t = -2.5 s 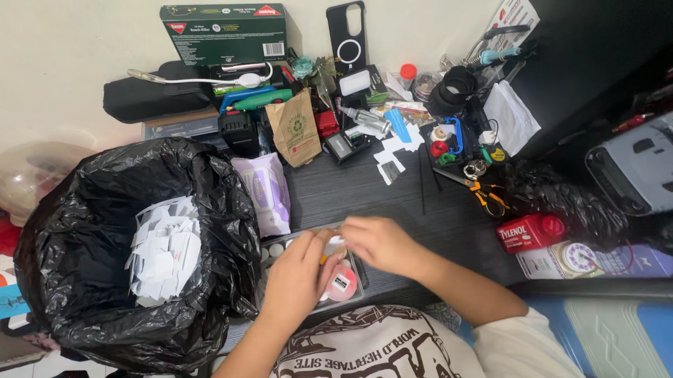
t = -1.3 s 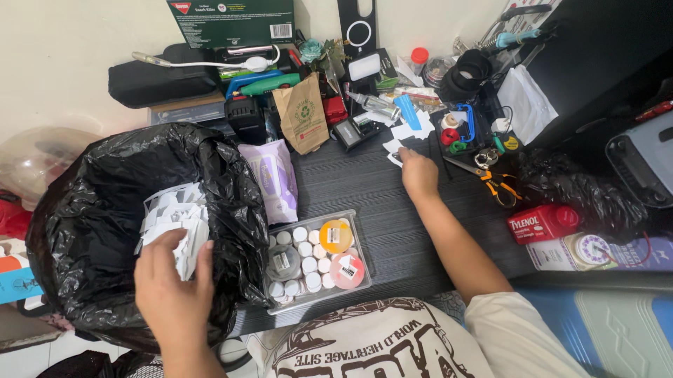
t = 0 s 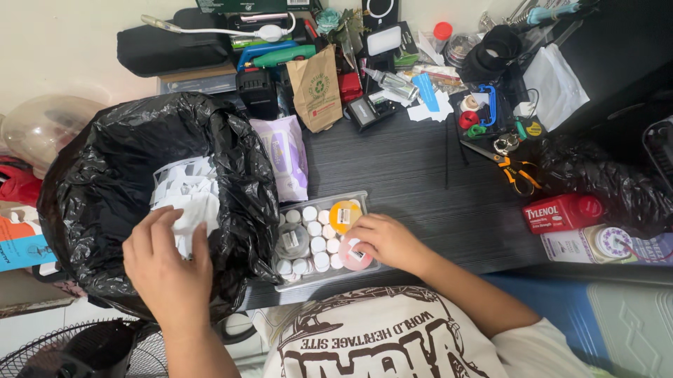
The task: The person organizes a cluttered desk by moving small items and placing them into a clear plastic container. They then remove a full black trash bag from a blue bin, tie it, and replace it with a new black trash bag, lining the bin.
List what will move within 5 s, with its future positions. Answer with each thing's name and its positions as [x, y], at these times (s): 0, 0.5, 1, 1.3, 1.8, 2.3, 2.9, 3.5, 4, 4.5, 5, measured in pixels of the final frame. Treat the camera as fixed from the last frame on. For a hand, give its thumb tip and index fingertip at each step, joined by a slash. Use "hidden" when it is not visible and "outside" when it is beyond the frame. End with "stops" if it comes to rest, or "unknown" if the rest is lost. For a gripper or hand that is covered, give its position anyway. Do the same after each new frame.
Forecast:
blue paper strip: [426, 91] [426, 91] [426, 91] [426, 94] [432, 89] [383, 146] [373, 185] [220, 185] [151, 186] stops
white paper scrap: [354, 245] [346, 239] [325, 208] [233, 194] hidden hidden hidden hidden hidden hidden hidden
white paper strip: hidden hidden hidden hidden hidden [423, 109] [423, 109] [418, 115] [419, 116] [377, 190] [285, 187]
left hand: [200, 224]/[179, 218] [339, 248]/[335, 231] [320, 224]/[320, 217] [223, 205]/[221, 203] [220, 197]/[205, 190] [356, 204]/[351, 165] [354, 201]/[359, 191] [208, 209]/[204, 204] [241, 204]/[213, 180] [363, 208]/[356, 196] [263, 214]/[259, 210]
right hand: [356, 250]/[350, 240] [353, 242]/[350, 227] [375, 171]/[382, 161] [424, 110]/[436, 97] [425, 109]/[437, 100] [387, 169]/[394, 161] [407, 139]/[414, 126] [429, 126]/[430, 106] [422, 128]/[429, 114] [372, 205]/[376, 189] [420, 113]/[436, 90]

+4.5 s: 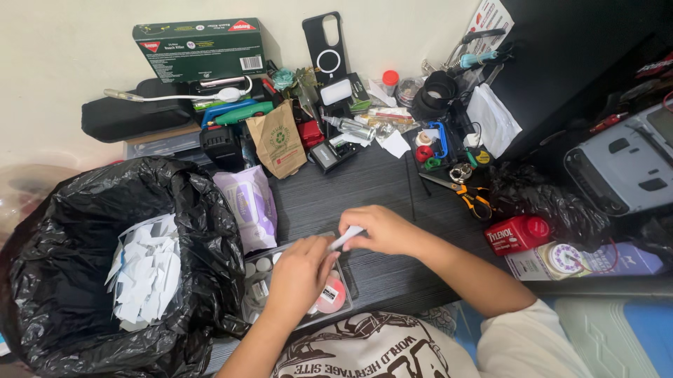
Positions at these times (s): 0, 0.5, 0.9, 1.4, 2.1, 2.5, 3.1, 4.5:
white paper strip: [346, 237] [254, 248] [126, 285] hidden hidden hidden hidden hidden
square white paper piece: [395, 144] [393, 145] [393, 144] [373, 163] [298, 251] [162, 262] hidden hidden
white paper scrap: [381, 94] [381, 94] [381, 94] [381, 94] [381, 94] [381, 94] [376, 90] [308, 262]
left hand: [336, 255]/[328, 244] [235, 274]/[231, 270] [134, 287]/[124, 292] [230, 273]/[204, 253] [294, 261]/[287, 259] [164, 272]/[147, 275] [164, 269]/[126, 255] [298, 270]/[292, 264]
right hand: [346, 249]/[348, 234] [386, 153]/[398, 132] [394, 154]/[405, 132] [376, 162]/[380, 150] [332, 224]/[330, 218] [385, 118]/[386, 109] [377, 101]/[381, 90] [334, 250]/[329, 242]

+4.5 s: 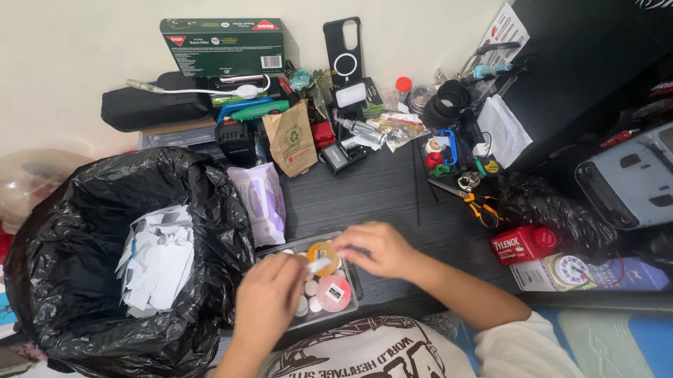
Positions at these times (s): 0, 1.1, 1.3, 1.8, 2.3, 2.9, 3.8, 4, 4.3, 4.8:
stack of black tape rolls: [451, 100] [451, 100] [451, 100] [451, 100] [451, 100] [451, 100] [456, 96] [477, 98] [493, 98] [474, 92]
white paper scrap: [404, 108] [402, 106] [400, 106] [387, 124] [369, 150] [324, 230] hidden hidden hidden hidden
left hand: [305, 272]/[300, 266] [323, 249]/[318, 231] [325, 248]/[320, 230] [322, 245]/[318, 229] [329, 238]/[321, 217] [325, 249]/[319, 246] [204, 233]/[176, 218] [274, 224]/[258, 202] [349, 224]/[344, 203] [400, 193]/[401, 156]
right hand: [341, 254]/[337, 245] [403, 115]/[405, 103] [403, 113]/[402, 101] [404, 106]/[403, 106] [387, 155]/[383, 148] [359, 235]/[353, 224] [443, 120]/[449, 107] [457, 118]/[464, 110] [470, 117]/[480, 110] [458, 116]/[464, 106]

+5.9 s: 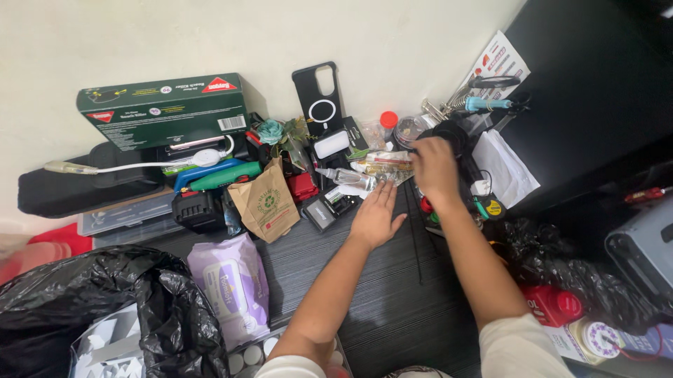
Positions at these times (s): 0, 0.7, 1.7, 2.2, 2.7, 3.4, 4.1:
small clear spray bottle: [349, 178] [349, 178] [349, 178] [346, 182] [359, 175] [404, 186] [409, 193]
tiny white paper scrap: hidden hidden [399, 183] [343, 234] outside hidden hidden
left hand: [404, 216]/[392, 185] [401, 216]/[391, 191] [402, 207]/[395, 188] [342, 236]/[339, 235] outside outside outside
right hand: [414, 156]/[414, 146] [392, 140]/[390, 139] [403, 184]/[408, 177] [356, 188]/[359, 171] [359, 191]/[368, 167] [391, 193]/[410, 169] [356, 184]/[358, 175]

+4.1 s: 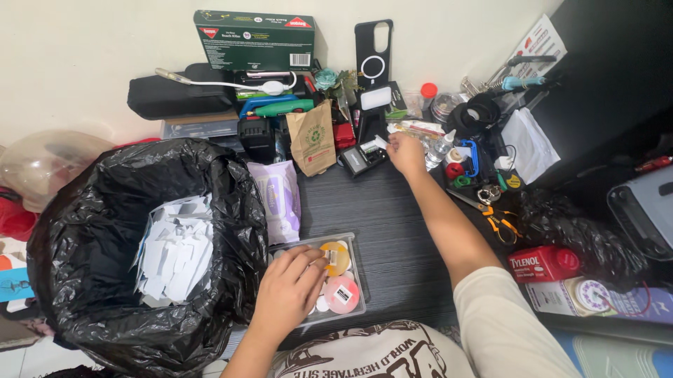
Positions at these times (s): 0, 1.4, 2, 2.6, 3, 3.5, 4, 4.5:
clear plastic container of small jars: [314, 280] [314, 280] [314, 280] [314, 280] [314, 280] [311, 273] [313, 275] [350, 256]
narrow white paper strip: [374, 144] [241, 252] hidden hidden hidden hidden hidden hidden
tiny white paper scrap: hidden [383, 144] [380, 146] [341, 234] [306, 295] hidden hidden hidden
left hand: [325, 276]/[324, 262] [225, 268]/[218, 267] [158, 265]/[147, 271] [296, 290]/[290, 270] [284, 313]/[294, 302] [194, 306]/[189, 300] [289, 336]/[276, 324] [324, 314]/[318, 305]
right hand: [388, 145]/[390, 137] [387, 146]/[388, 139] [387, 145]/[384, 147] [345, 233]/[349, 231] [318, 293]/[315, 289] [354, 264]/[357, 241] [355, 270]/[356, 246] [397, 251]/[397, 232]

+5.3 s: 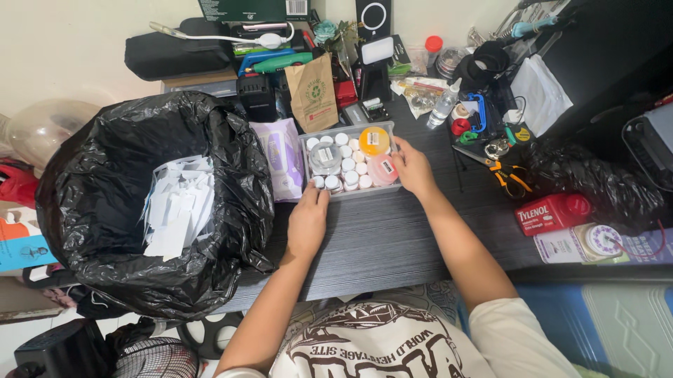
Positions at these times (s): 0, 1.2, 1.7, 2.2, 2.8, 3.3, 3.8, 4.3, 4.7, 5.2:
bin lined with black trash bag: [155, 204] [155, 204] [155, 204] [158, 201] [159, 207] [159, 249] [242, 285] [359, 257] [362, 247] [352, 261]
clear plastic container of small jars: [351, 161] [347, 149] [348, 147] [347, 146] [347, 146] [347, 146] [347, 146] hidden hidden hidden
left hand: [321, 205]/[325, 194] [326, 213]/[278, 198] [330, 229]/[285, 195] [243, 252]/[212, 231] [218, 257]/[202, 262] [195, 323]/[181, 318] outside [291, 344]/[296, 327] [299, 311]/[303, 300] [283, 333]/[265, 268]
right hand: [393, 155]/[394, 138] [389, 149]/[391, 133] [395, 146]/[399, 131] [396, 182]/[404, 165] [388, 188]/[392, 170] [342, 191]/[338, 175] [367, 223]/[351, 206] [482, 275]/[467, 242] [475, 257]/[462, 229] [492, 215]/[482, 180]

